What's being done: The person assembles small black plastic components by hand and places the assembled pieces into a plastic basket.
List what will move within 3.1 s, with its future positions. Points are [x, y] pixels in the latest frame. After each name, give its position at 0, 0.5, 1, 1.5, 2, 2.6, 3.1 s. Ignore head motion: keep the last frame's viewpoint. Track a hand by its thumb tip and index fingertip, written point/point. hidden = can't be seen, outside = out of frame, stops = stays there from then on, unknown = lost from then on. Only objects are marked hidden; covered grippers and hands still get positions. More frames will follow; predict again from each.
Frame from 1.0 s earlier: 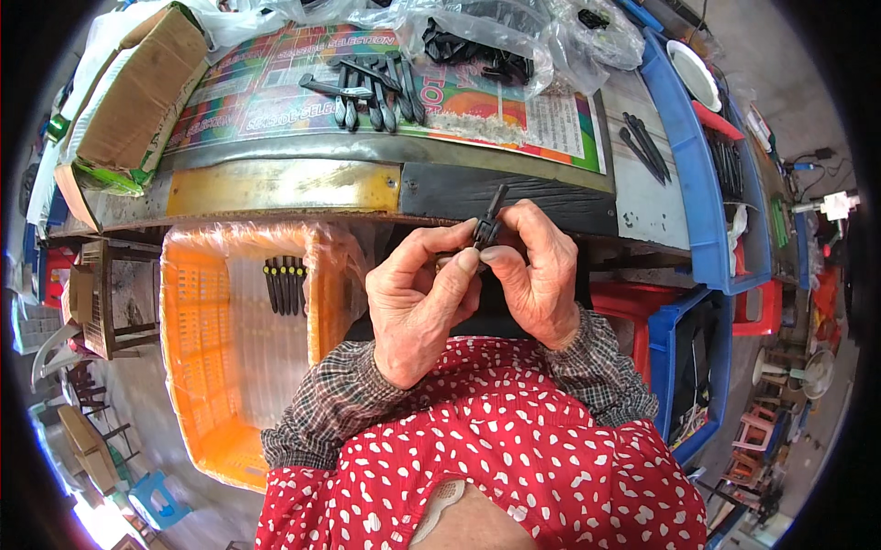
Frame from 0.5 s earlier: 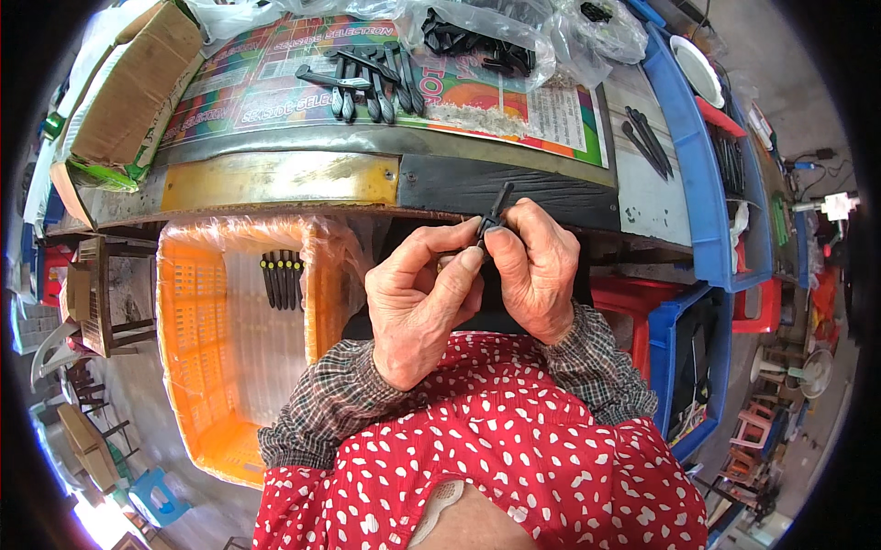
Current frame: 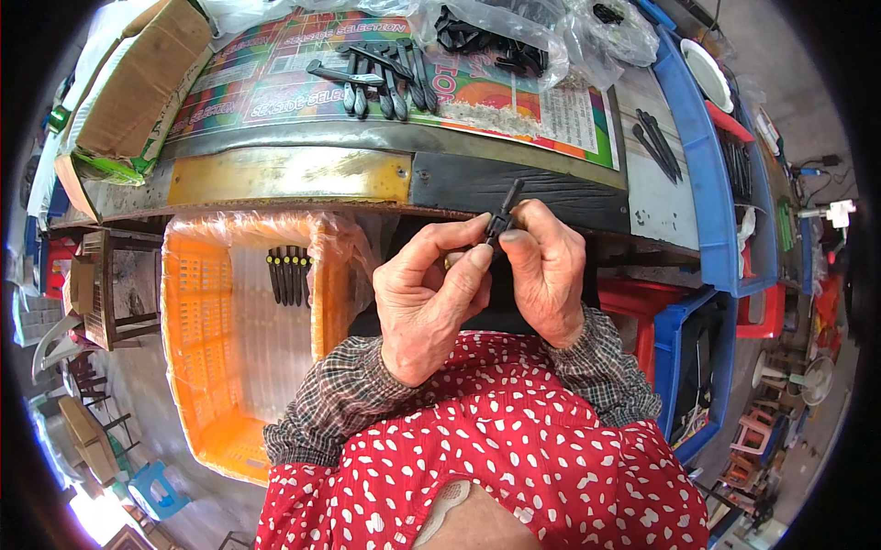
black plastic stake with yellow-green cap: [500, 224] [529, 226] [502, 217] [332, 247] [250, 278] [267, 264] [263, 273]
left hand: [479, 256]/[484, 224] [497, 260]/[503, 233] [469, 261]/[466, 229] [313, 273]/[314, 254] [251, 284]/[251, 283] [266, 268]/[262, 264] [252, 281]/[246, 273]
right hand: [491, 231]/[504, 229] [518, 233]/[526, 228] [493, 221]/[495, 226] [461, 214]/[481, 212] [544, 148]/[553, 154] [544, 151]/[552, 153] [506, 162]/[525, 166]

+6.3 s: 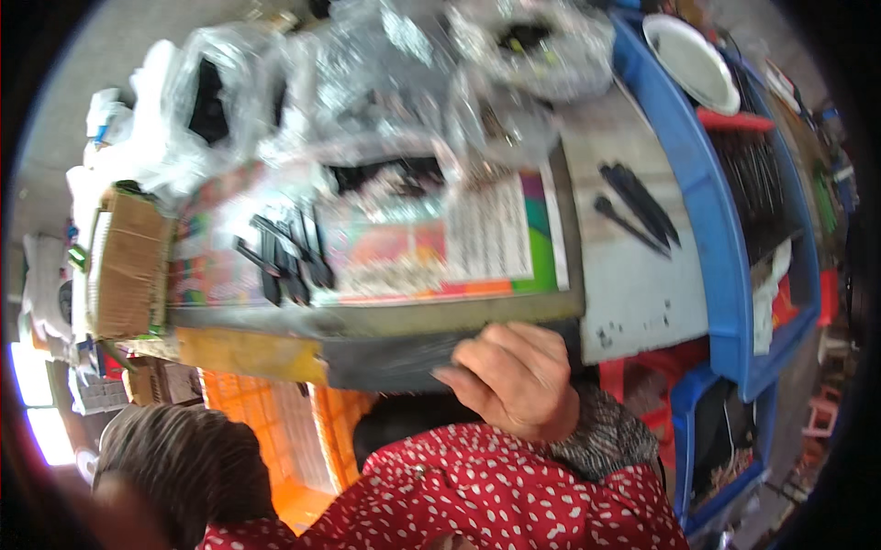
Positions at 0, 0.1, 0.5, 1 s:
right hand: [444, 373]/[465, 359] [439, 382]/[457, 366] [461, 399]/[486, 374] [479, 395]/[504, 382]

